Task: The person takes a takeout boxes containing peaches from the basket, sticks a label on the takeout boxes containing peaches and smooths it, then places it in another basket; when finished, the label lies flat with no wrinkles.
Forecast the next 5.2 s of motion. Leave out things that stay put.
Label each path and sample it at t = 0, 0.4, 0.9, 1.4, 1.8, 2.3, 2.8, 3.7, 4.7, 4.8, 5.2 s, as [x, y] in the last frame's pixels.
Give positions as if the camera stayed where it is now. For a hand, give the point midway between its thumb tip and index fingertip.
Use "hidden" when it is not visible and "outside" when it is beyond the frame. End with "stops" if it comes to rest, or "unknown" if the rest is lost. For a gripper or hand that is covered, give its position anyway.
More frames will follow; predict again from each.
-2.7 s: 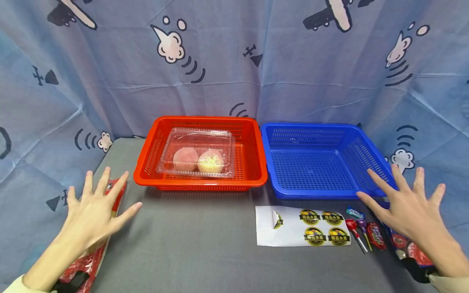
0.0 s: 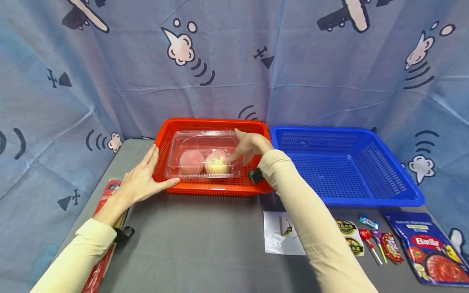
clear plastic takeout box with two peaches: [204, 155] [204, 153] [203, 153] [200, 151] [202, 142] [211, 132] [218, 170] [223, 223] [221, 234] stops
right hand: [239, 144] [238, 149] [235, 146] [232, 136] [240, 128] [261, 126] [273, 163] [278, 211] [269, 225] stops

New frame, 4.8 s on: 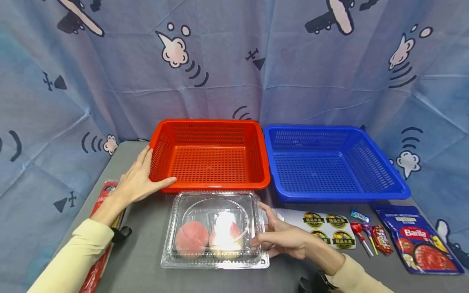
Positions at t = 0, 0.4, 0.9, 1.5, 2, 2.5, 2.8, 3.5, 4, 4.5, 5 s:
round black and gold label sticker: [281, 222] [281, 222] [281, 222] [281, 222] [279, 221] [278, 221] [279, 223] [266, 216] [217, 211] [205, 213] [204, 214]
left hand: [172, 160] [172, 163] [182, 190] [200, 223] [201, 223] unknown
right hand: [262, 219] [263, 219] [281, 215] [285, 222] [279, 222] [278, 222] [279, 223] [265, 216] [221, 215] [212, 220] [212, 223]

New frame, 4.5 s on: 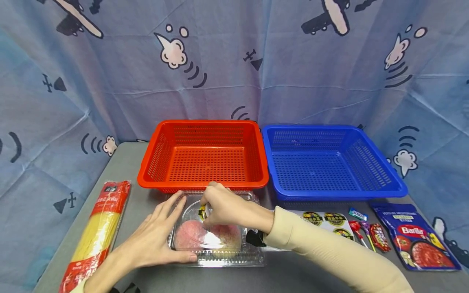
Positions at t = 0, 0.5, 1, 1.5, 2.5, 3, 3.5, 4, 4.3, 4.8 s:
left hand: [201, 223] [207, 233] [208, 236] stops
right hand: [211, 219] [212, 222] [205, 217] [206, 221] [216, 216] [223, 217] [231, 221] [228, 216] stops

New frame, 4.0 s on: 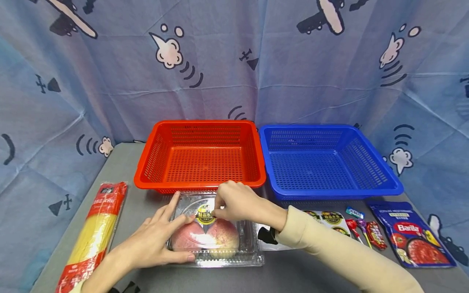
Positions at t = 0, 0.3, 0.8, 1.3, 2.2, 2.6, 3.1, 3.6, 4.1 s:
clear plastic takeout box with two peaches: [212, 230] [211, 229] [212, 230] [212, 229] [211, 228] [213, 232] [233, 225] [282, 163] [309, 149]
round black and gold label sticker: [206, 215] [206, 215] [206, 214] [206, 214] [206, 213] [208, 218] [223, 208] [271, 149] [307, 137]
left hand: [204, 239] [204, 239] [205, 237] [200, 228] [184, 217] [184, 222] [194, 212] [243, 158] [284, 142]
right hand: [225, 216] [224, 216] [225, 218] [250, 200] [367, 169] [382, 175] stops

